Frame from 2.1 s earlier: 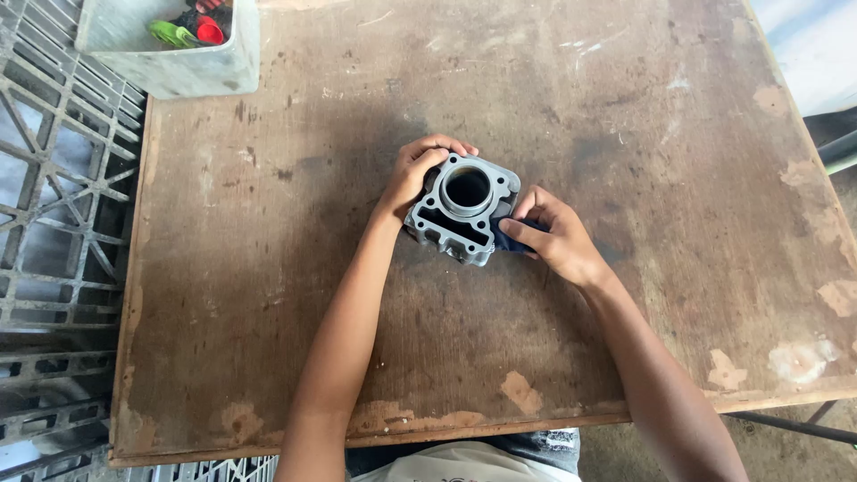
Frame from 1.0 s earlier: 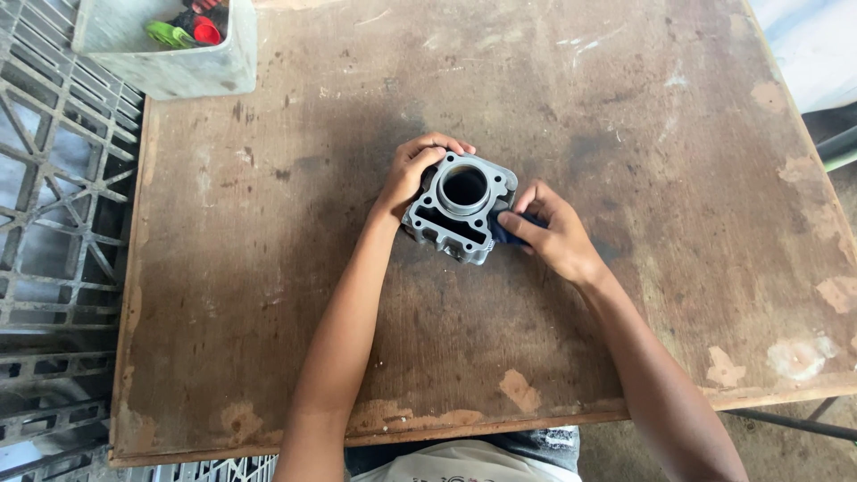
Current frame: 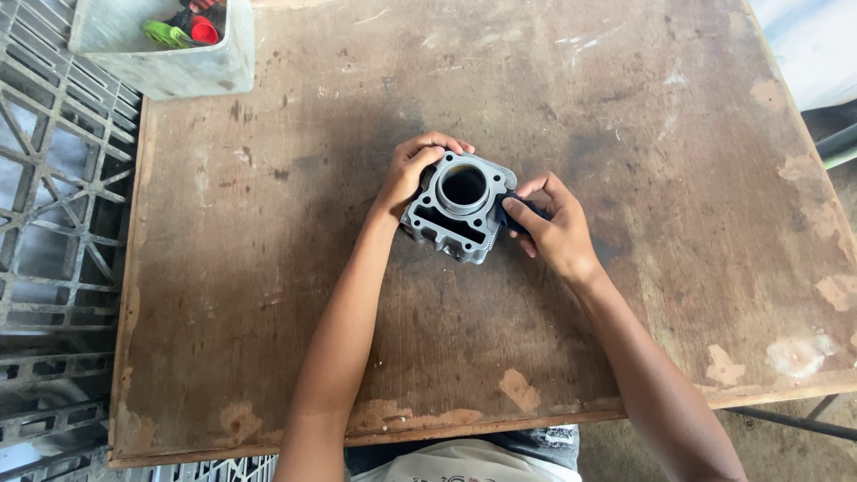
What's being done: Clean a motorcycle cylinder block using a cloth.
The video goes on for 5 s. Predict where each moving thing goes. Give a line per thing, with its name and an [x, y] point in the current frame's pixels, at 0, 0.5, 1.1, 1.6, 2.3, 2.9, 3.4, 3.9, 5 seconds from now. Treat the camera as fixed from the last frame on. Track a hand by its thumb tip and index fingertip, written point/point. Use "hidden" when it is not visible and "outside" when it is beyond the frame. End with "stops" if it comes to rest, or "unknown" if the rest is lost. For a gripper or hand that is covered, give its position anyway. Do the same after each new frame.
dark blue cloth: [518, 213] [518, 215] [518, 215] [514, 225] [516, 220] [511, 231] [518, 213] [511, 232] [512, 239]
left hand: [446, 152]/[463, 152] [447, 152]/[464, 153] [448, 152]/[466, 155] [447, 152]/[465, 154] [446, 152]/[463, 154] [446, 151]/[464, 154] [446, 151]/[464, 153] [448, 153]/[466, 154] [439, 191]/[456, 147]
right hand: [509, 204]/[520, 196] [508, 204]/[519, 199] [507, 206]/[520, 201] [504, 212]/[514, 204] [505, 209]/[515, 203] [500, 220]/[515, 216] [508, 202]/[524, 202] [502, 217]/[517, 213] [499, 224]/[514, 222]

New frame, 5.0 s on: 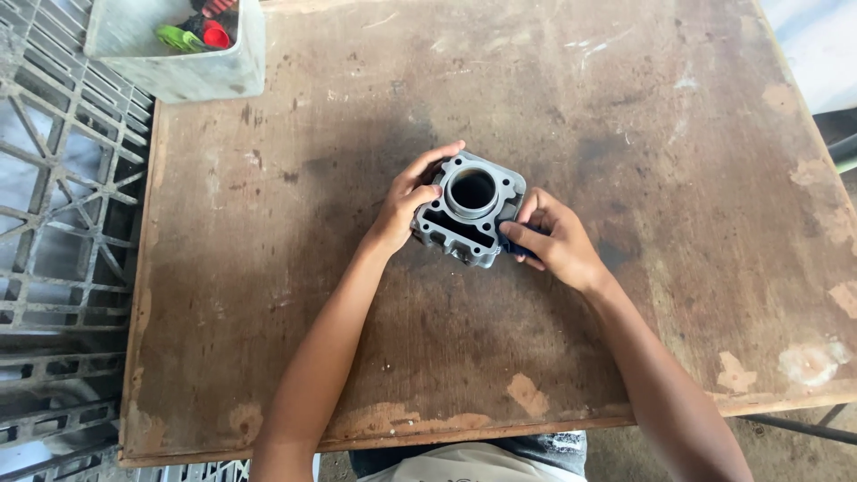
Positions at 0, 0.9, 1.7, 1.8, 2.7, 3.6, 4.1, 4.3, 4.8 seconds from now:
dark blue cloth: [517, 241] [520, 224] [516, 240] [526, 217] [527, 210] [533, 202] [529, 202] [529, 197] [525, 213]
left hand: [444, 194]/[461, 151] [441, 191]/[459, 148] [443, 201]/[462, 152] [444, 206]/[464, 151] [448, 221]/[466, 162] [440, 218]/[458, 154] [442, 213]/[462, 155] [438, 210]/[461, 156] [428, 205]/[462, 158]
right hand: [504, 227]/[519, 225] [513, 212]/[527, 207] [502, 229]/[517, 224] [514, 212]/[527, 209] [527, 197]/[541, 194] [511, 208]/[516, 190] [512, 209]/[510, 192] [512, 202]/[509, 183] [517, 221]/[507, 202]

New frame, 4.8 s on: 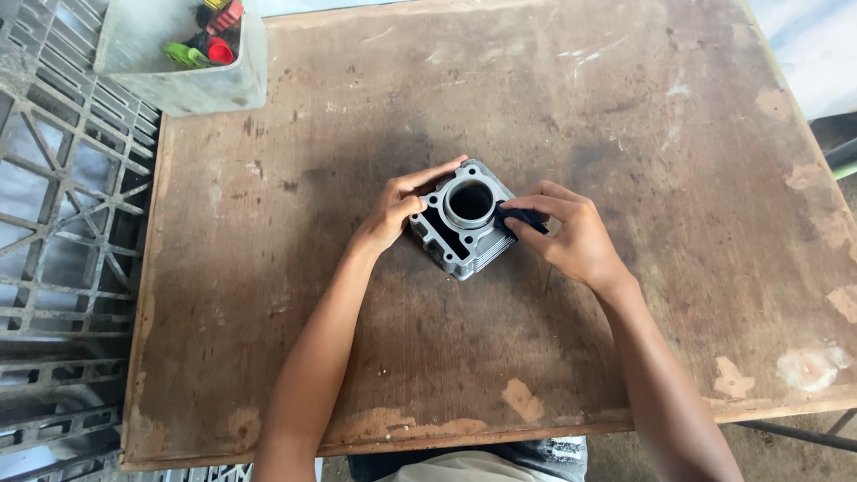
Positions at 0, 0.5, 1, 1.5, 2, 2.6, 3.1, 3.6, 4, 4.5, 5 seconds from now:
dark blue cloth: [522, 217] [520, 208] [524, 217] [519, 207] stops
left hand: [427, 209]/[460, 163] [451, 214]/[467, 162] [446, 210]/[465, 161] [444, 210]/[465, 160] [444, 209]/[465, 161] [445, 208]/[465, 160] [445, 207]/[465, 160] [444, 208]/[464, 159] [444, 212]/[450, 171] [469, 271]/[432, 193] [468, 275]/[427, 190]
right hand: [515, 225]/[504, 205] [506, 214]/[504, 194] [510, 222]/[506, 202] [508, 210]/[502, 191] [515, 198]/[517, 183] [511, 199]/[502, 183] [508, 211]/[508, 191] [509, 209]/[505, 188] [509, 215]/[505, 198] [509, 209]/[503, 193] [513, 207]/[505, 194]

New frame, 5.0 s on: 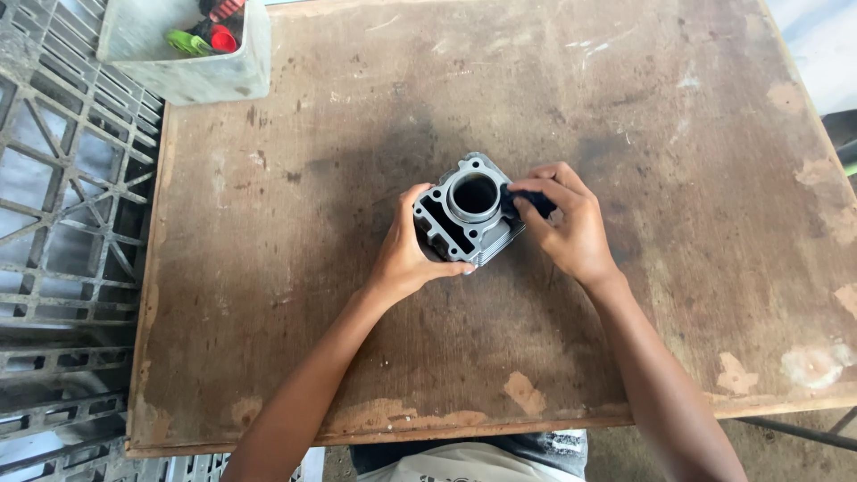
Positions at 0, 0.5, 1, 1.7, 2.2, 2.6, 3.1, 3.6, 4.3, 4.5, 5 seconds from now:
left hand: [471, 273]/[431, 187] [471, 272]/[431, 187] [467, 273]/[432, 189] [464, 275]/[433, 186] [465, 277]/[434, 186] [451, 238]/[431, 186] [449, 241]/[437, 191] stops

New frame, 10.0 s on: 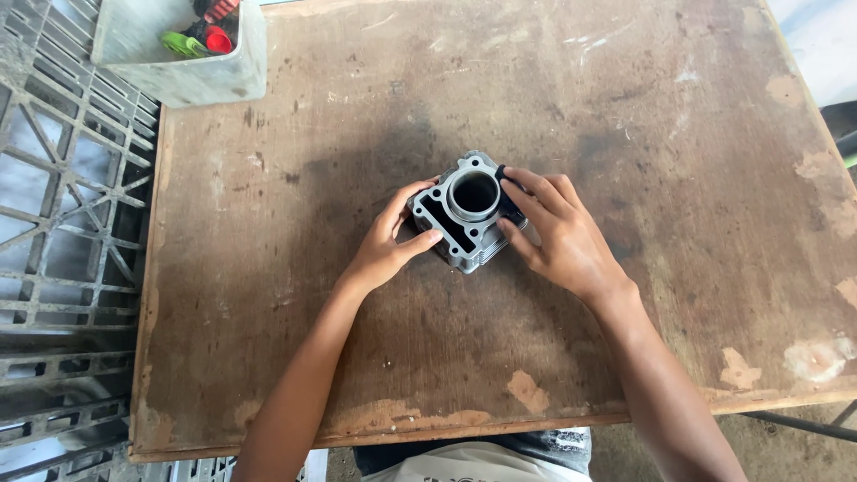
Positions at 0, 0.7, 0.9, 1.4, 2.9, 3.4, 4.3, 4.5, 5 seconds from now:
left hand: [443, 238]/[436, 187] [442, 238]/[435, 187] [442, 238]/[434, 188] [437, 233]/[433, 189] [437, 194]/[470, 152] stops
right hand: [501, 218]/[501, 182] [506, 215]/[501, 188] [504, 214]/[503, 189] [503, 208]/[503, 185] [526, 208]/[507, 195] [527, 214]/[507, 204] [529, 208]/[505, 195] [526, 200]/[499, 184] [532, 219]/[506, 209]

